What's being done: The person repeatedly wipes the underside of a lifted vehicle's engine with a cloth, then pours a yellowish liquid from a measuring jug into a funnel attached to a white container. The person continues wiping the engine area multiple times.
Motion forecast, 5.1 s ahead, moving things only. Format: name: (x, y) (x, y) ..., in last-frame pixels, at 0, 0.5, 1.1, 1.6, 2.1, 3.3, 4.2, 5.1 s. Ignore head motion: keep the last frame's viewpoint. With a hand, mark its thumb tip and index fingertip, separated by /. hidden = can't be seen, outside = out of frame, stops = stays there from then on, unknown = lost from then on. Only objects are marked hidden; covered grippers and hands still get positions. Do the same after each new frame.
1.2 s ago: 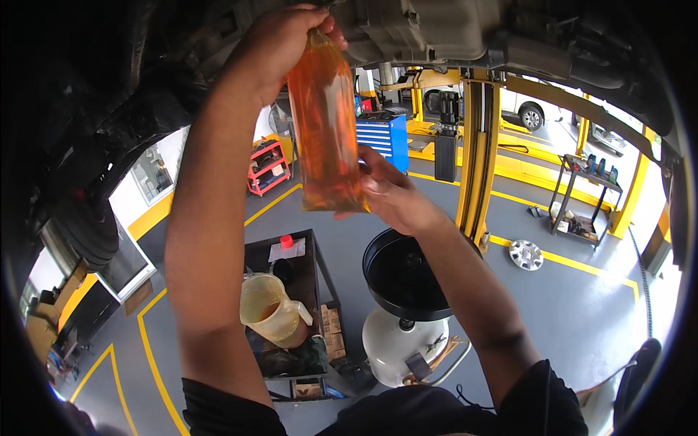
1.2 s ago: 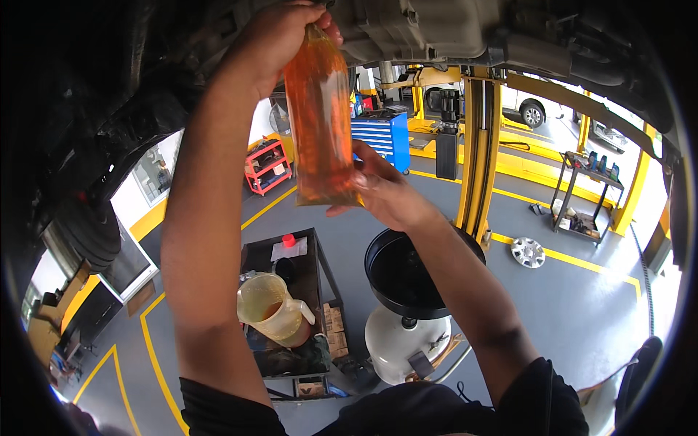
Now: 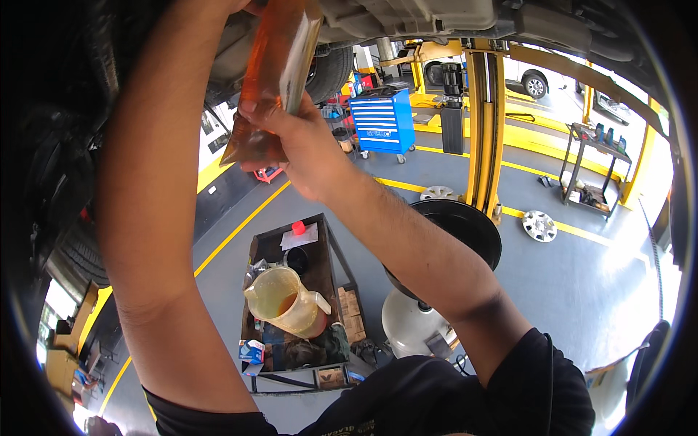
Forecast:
clear plastic oil bag: (275, 78) (276, 60) (286, 61) (292, 53) (259, 76) (255, 32) (268, 12) (245, 8)
left hand: outside outside outside outside (335, 14)/outside outside outside outside
right hand: (243, 109)/(258, 92) (239, 78)/(254, 69) (248, 85)/(261, 77) (251, 75)/(263, 68) (246, 52)/(238, 58) (221, 30)/(231, 46) (225, 43)/(225, 38) (222, 66)/(210, 50)

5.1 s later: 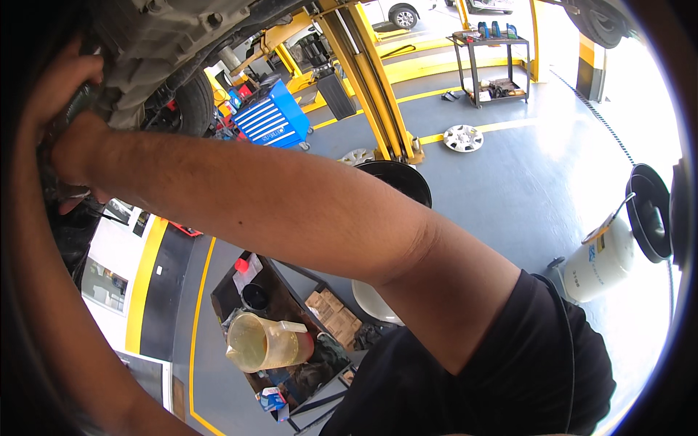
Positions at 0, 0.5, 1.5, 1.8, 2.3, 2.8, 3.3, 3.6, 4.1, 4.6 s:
clear plastic oil bag: (68, 118) (78, 109) (82, 105) (89, 99) (93, 95) (88, 104) hidden hidden hidden (87, 95)
left hand: (94, 66)/(92, 40) (93, 82)/(90, 58) (101, 70)/(92, 44) (101, 72)/(96, 53) (99, 64)/(98, 56) (102, 62)/(99, 41) (101, 58)/(90, 40) (103, 60)/(90, 37) (103, 57)/(89, 35) (99, 68)/(102, 60)
right hand: (78, 180)/(65, 171) (72, 176)/(76, 182) (56, 135)/(60, 163) (60, 133)/(65, 155) (65, 131)/(67, 147) (68, 129)/(75, 139) (76, 125)/(79, 139) (75, 123)/(79, 137) (73, 122)/(79, 135) (70, 126)/(77, 140)

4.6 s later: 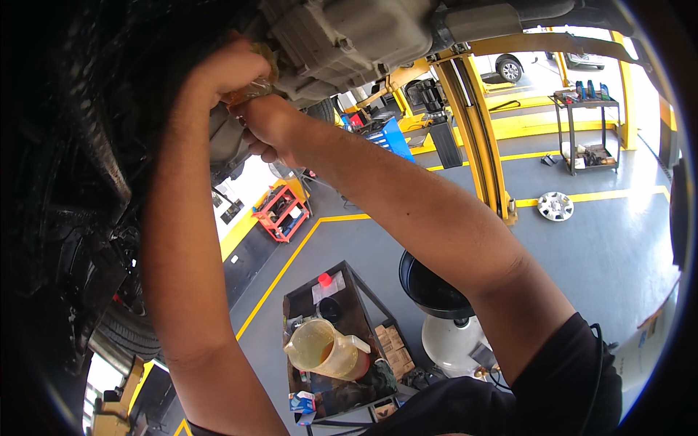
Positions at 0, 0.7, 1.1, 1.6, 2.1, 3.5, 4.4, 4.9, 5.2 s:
clear plastic oil bag: (251, 87) (257, 73) (268, 65) hidden hidden hidden hidden hidden hidden
left hand: (266, 69)/(263, 63) (258, 66)/(253, 61) (228, 74)/(246, 58) (282, 115)/(232, 43) (301, 52)/(301, 45) (257, 17)/(249, 14) (255, 28)/(238, 10) (256, 29)/(239, 13) (265, 28)/(244, 13)
right hand: (232, 107)/(238, 120) (225, 100)/(232, 112) (224, 95)/(228, 109) (232, 83)/(241, 86) (242, 77)/(258, 81) (254, 36)/(264, 24) (292, 22)/(300, 12) (309, 21)/(317, 12) (326, 15)/(332, 7)

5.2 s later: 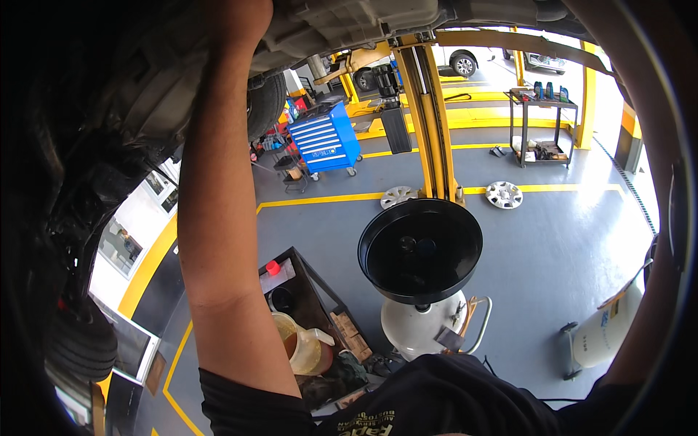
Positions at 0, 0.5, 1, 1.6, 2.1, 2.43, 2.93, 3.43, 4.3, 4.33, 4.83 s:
clear plastic oil bag: hidden hidden outside outside outside outside outside outside (217, 12) (218, 12) (229, 10)
left hand: outside outside outside outside outside/(247, 1) (259, 10)/(242, 11) (256, 9)/(236, 14) outside/(232, 3) (249, 10)/outside (248, 10)/outside (225, 5)/outside

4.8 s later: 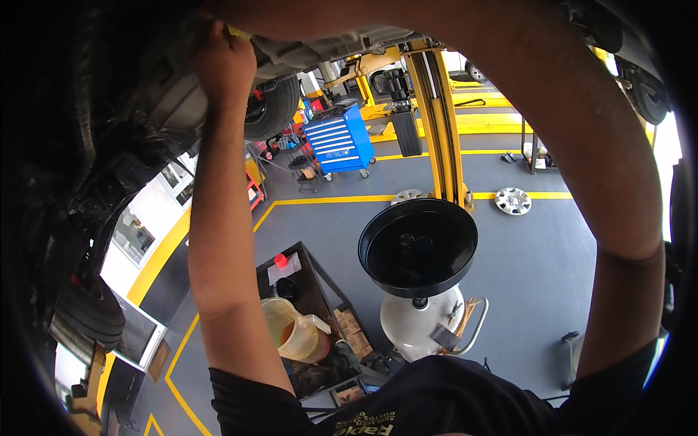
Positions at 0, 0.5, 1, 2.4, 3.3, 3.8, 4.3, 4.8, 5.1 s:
clear plastic oil bag: (238, 33) (274, 74) (260, 149) (289, 369) (299, 375) (301, 381) stops
left hand: (236, 24)/(231, 13) (252, 44)/(250, 24) (219, 124)/(223, 108) (291, 374)/(287, 372) (295, 376)/(291, 374) (293, 378)/(289, 380) (287, 383)/(291, 375) (286, 380)/(287, 379) (290, 382)/(292, 377)
right hand: (263, 11)/(259, 9) (305, 129)/(327, 133) (310, 206)/(318, 206) (290, 364)/(296, 368) (293, 367)/(293, 366) (298, 374)/(302, 371) (288, 369)/(293, 362) (289, 372)/(291, 367) (296, 369)/(297, 365)

